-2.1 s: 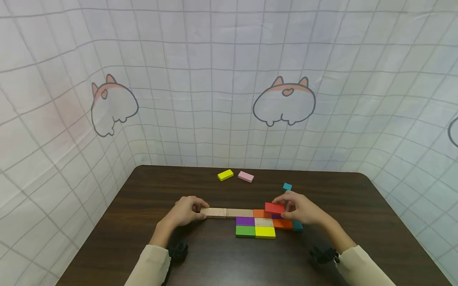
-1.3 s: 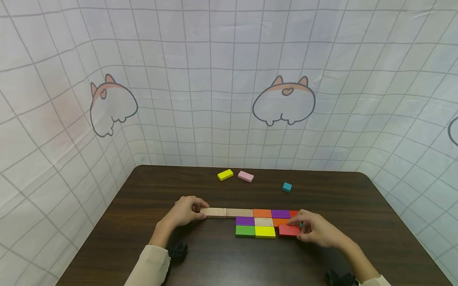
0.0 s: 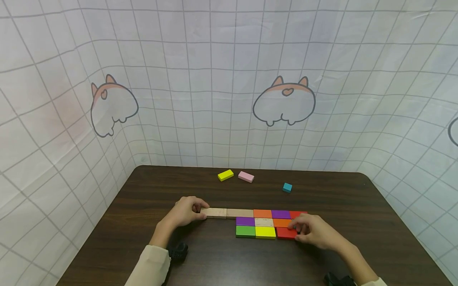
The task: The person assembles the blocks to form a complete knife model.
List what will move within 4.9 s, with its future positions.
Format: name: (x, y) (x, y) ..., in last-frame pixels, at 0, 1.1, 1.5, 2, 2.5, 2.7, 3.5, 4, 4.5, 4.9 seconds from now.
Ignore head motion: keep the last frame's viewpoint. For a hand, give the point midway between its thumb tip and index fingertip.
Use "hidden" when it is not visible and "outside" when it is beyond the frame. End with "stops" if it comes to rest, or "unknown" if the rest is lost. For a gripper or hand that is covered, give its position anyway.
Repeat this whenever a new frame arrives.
pink rectangular block: (246, 176) (246, 176) (246, 176) (246, 176) (246, 176) (245, 177) (247, 179) (249, 181) (257, 190) (266, 206)
right hand: (289, 230) (285, 228) (274, 207) (255, 182) (248, 178) (247, 177) (247, 178) (251, 180) (259, 189) (267, 205)

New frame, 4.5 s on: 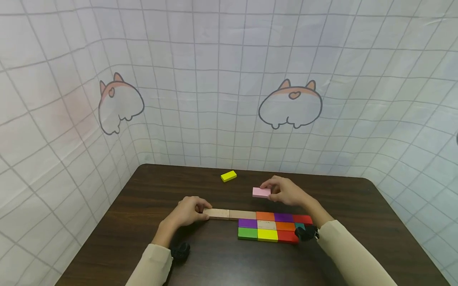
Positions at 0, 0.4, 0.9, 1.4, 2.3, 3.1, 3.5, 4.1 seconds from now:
pink rectangular block: (261, 192) (270, 208) (275, 230) (268, 242) (255, 243) (250, 243) stops
right hand: (262, 191) (270, 207) (276, 228) (269, 240) (257, 241) (253, 242) (253, 241) (250, 202)

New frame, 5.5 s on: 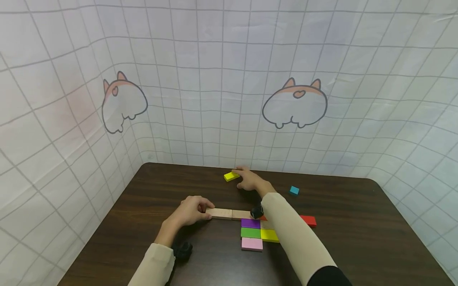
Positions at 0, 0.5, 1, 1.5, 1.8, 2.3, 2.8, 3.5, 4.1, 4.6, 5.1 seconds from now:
yellow rectangular block: (231, 176) (233, 180) (236, 184) (246, 188) (255, 197) (273, 222) (276, 245) stops
right hand: (234, 176) (234, 178) (238, 183) (247, 186) (257, 195) (274, 220) (278, 241) (276, 243) (285, 213) (293, 191) (292, 190)

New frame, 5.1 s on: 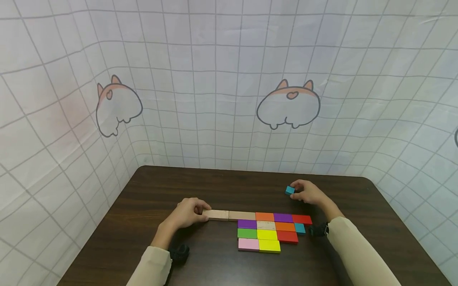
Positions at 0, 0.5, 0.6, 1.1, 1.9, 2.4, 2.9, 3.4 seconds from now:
small teal square block: (290, 191) (292, 193) (293, 193) (301, 210) (300, 243) (290, 250) (287, 248) (286, 247)
right hand: (288, 190) (290, 192) (291, 192) (299, 208) (297, 239) (289, 246) (284, 245) (284, 245)

